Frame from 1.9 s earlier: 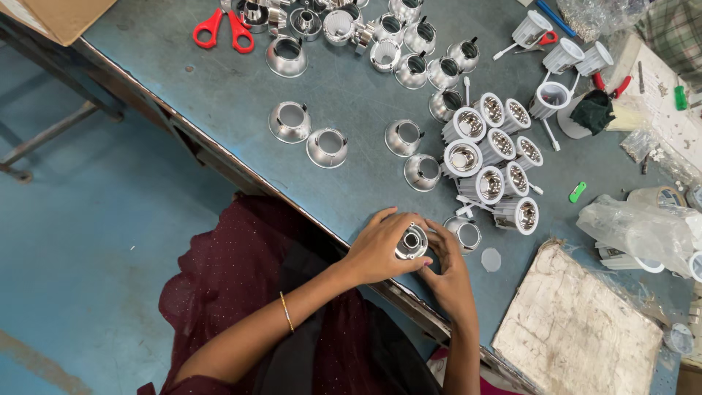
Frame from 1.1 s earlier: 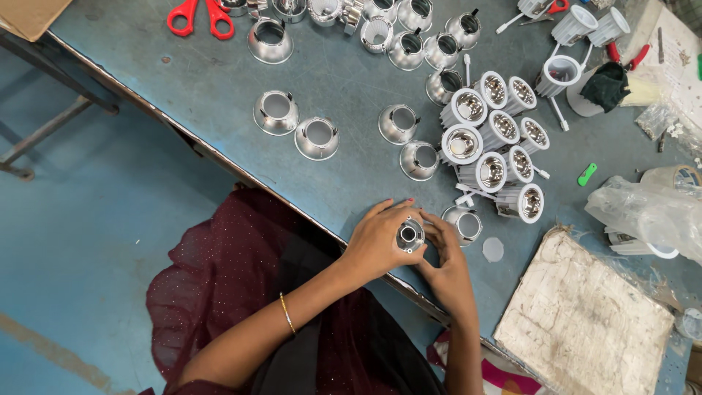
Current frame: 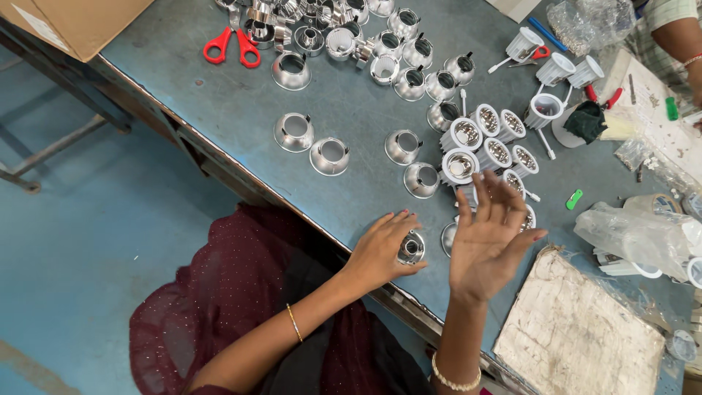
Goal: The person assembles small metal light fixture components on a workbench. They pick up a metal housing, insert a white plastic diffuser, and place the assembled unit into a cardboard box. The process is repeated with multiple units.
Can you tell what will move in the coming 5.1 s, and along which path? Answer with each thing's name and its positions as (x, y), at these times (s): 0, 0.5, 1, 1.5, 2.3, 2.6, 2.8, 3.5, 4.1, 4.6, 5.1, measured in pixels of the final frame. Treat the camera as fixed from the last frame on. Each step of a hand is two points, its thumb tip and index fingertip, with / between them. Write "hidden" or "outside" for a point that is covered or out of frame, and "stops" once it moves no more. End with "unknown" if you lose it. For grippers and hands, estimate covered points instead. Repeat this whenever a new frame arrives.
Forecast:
chrome reflector and housing assembly: (411, 248) (405, 247) (413, 279) (387, 268) (387, 291) (384, 284) (391, 266) (400, 281) outside outside outside
left hand: (423, 266)/(417, 223) (427, 261)/(413, 224) (434, 293)/(423, 262) (419, 297)/(394, 249) (378, 312)/(385, 264) (380, 298)/(381, 254) (388, 290)/(382, 242) (402, 313)/(398, 251) outside outside (338, 79)/(341, 45)
right hand: (536, 234)/(503, 190) (465, 221)/(444, 207) (434, 268)/(416, 250) (414, 264)/(392, 243) (392, 316)/(401, 269) (404, 301)/(402, 259) (414, 285)/(403, 252) (404, 283)/(391, 254) (409, 256)/(419, 230) (403, 258)/(406, 240) (401, 253)/(401, 239)

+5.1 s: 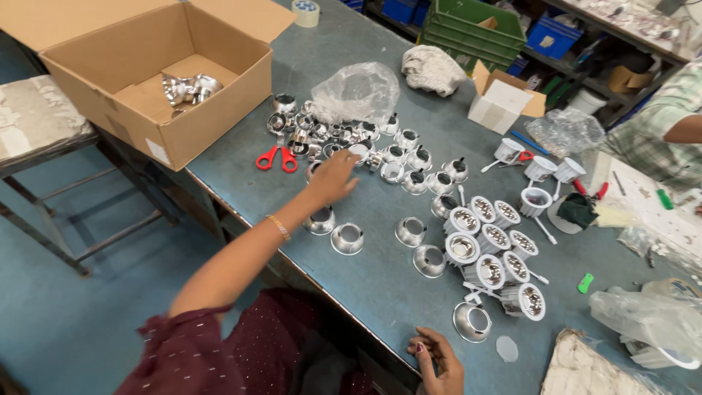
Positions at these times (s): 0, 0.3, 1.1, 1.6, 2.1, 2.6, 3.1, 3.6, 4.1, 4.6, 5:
silver conical metal housing: (348, 238) (348, 238) (348, 238) (354, 244) (398, 320) (399, 322) (400, 323) (406, 327) (411, 332) (412, 329) (415, 328)
chrome faceted reflector cup: hidden hidden (417, 306) (429, 319) (449, 323) (407, 328) (408, 329) (408, 328) (412, 338) (417, 333) (420, 329)
chrome faceted reflector cup: (375, 161) (374, 157) (357, 204) stops
left hand: (357, 181)/(358, 156) (375, 170)/(388, 157) (407, 336)/(412, 312) (361, 258)/(358, 214) (390, 344)/(401, 279) (396, 350)/(405, 286) (398, 352)/(404, 287) (406, 370)/(409, 291) (425, 360)/(421, 318) (429, 354)/(425, 315) (430, 351)/(423, 310)
right hand: (422, 349)/(421, 333) (420, 343)/(418, 328) (418, 322)/(426, 286) (454, 341)/(440, 305) (453, 335)/(450, 307) (402, 353)/(407, 303) (402, 356)/(407, 300) (407, 364)/(425, 301) (414, 369)/(430, 312) (494, 316)/(490, 290) (479, 270)/(452, 240)

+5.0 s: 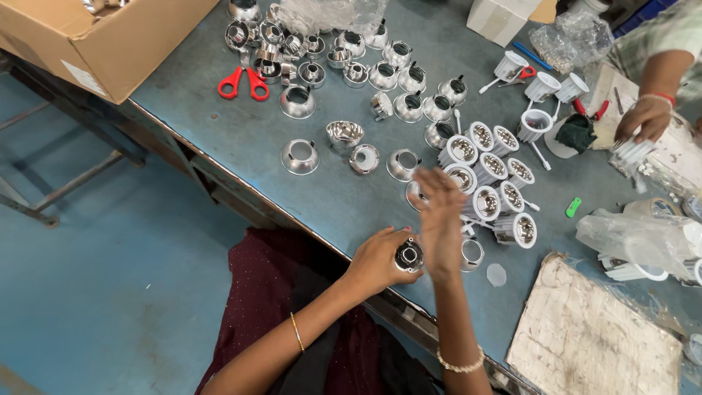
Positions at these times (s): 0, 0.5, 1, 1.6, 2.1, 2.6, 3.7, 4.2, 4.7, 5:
silver conical metal housing: (407, 259) (410, 258) (409, 256) (405, 265) (405, 262) (404, 258) (391, 255) (391, 256) (388, 258) (402, 252)
chrome faceted reflector cup: (409, 256) (412, 255) (411, 253) (406, 263) (405, 259) (405, 254) (392, 252) (391, 253) (388, 255) (398, 272)
left hand: (418, 274)/(412, 238) (422, 274)/(415, 240) (423, 271)/(415, 236) (422, 278)/(411, 244) (420, 275)/(409, 241) (419, 272)/(410, 232) (406, 273)/(400, 223) (405, 272)/(399, 224) (393, 276)/(399, 237) (380, 282)/(417, 260)
right hand: (473, 199)/(445, 169) (514, 217)/(489, 166) (454, 207)/(448, 184) (407, 286)/(411, 262) (471, 244)/(455, 224) (430, 199)/(421, 179) unknown

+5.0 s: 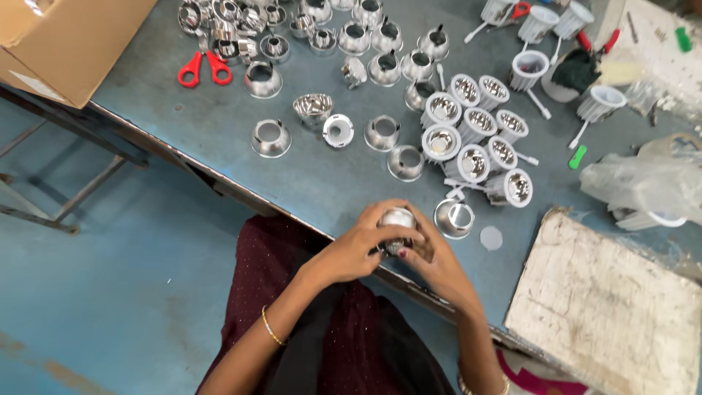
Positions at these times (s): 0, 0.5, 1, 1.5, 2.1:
silver conical metal housing: (397, 223) (395, 233) (390, 244) (382, 239) (387, 222)
chrome faceted reflector cup: (397, 244) (398, 256) (390, 260) (388, 237) (388, 221)
left hand: (380, 256)/(415, 230) (388, 257)/(394, 219) (380, 263)/(395, 227) (398, 264)/(386, 206) (405, 232)/(386, 206)
right hand: (399, 249)/(405, 206) (404, 271)/(407, 218) (396, 266)/(402, 229) (408, 229)/(395, 226) (415, 199)/(388, 197)

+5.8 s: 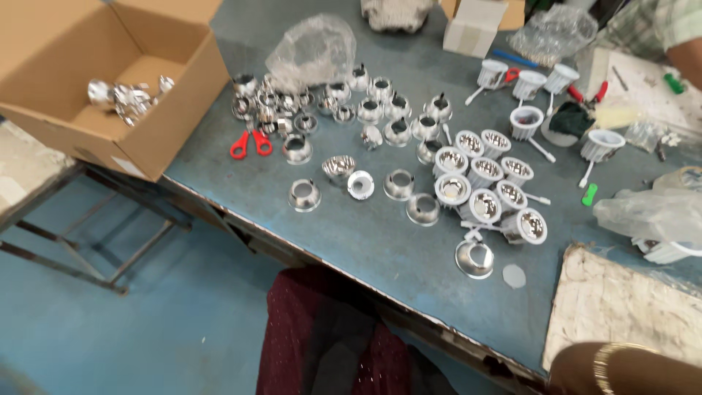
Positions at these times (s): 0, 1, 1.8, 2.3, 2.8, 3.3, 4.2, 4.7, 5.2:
silver conical metal housing: (304, 195) (401, 257) (404, 269) (410, 271) (414, 273) (420, 268) (416, 262) (426, 281) (166, 104)
chrome faceted reflector cup: (361, 184) (426, 238) (409, 264) (411, 265) (413, 266) (418, 262) (404, 264) (420, 282) (142, 104)
left hand: outside/(175, 331) (409, 279)/(400, 215) (409, 289)/(405, 231) (423, 307)/(419, 238) (431, 285)/(423, 253) (436, 279)/(425, 248) (433, 272)/(420, 245) (446, 294)/(432, 260) (114, 79)/(146, 89)
right hand: (653, 346)/(657, 271) (428, 249)/(433, 229) (402, 287)/(410, 244) (414, 295)/(423, 255) (418, 297)/(424, 263) (423, 291)/(427, 262) (453, 245)/(421, 238) (455, 263)/(428, 254) (447, 256)/(426, 249)

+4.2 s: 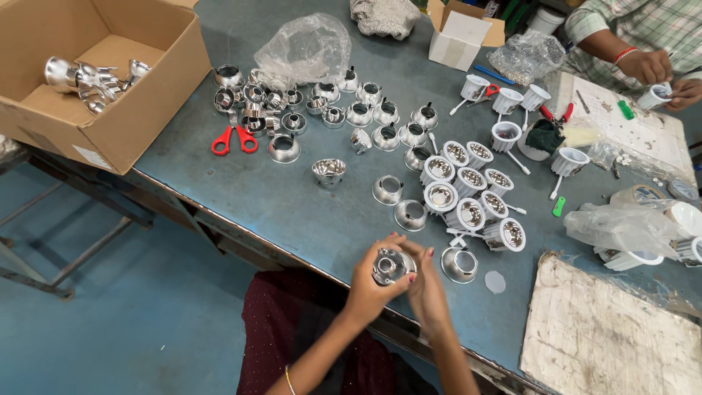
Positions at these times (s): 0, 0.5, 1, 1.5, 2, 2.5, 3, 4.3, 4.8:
silver conical metal housing: (395, 267) (404, 285) (138, 91) hidden hidden hidden hidden hidden hidden
chrome faceted reflector cup: (387, 269) (403, 287) (107, 88) hidden hidden hidden hidden hidden hidden
silver conical metal housing: (387, 190) (387, 190) (387, 190) (387, 190) (387, 186) (357, 219) (357, 219) (378, 264) (383, 267)
chrome faceted reflector cup: (361, 140) (361, 140) (361, 140) (361, 140) (361, 140) (357, 138) (429, 256) (394, 257) (391, 259)
left hand: (414, 276)/(402, 250) (426, 299)/(414, 266) (77, 58)/(114, 73) (93, 61)/outside (386, 202)/(402, 170) (349, 161)/(355, 141) (403, 267)/(407, 251) (386, 289)/(381, 225) (384, 299)/(383, 230)
right hand: (431, 250)/(401, 243) (432, 268)/(407, 259) (424, 261)/(403, 253) (415, 270)/(394, 274) (400, 274)/(387, 279) (389, 271)/(378, 277) (416, 273)/(416, 246) (376, 281)/(384, 240) (378, 289)/(400, 234)

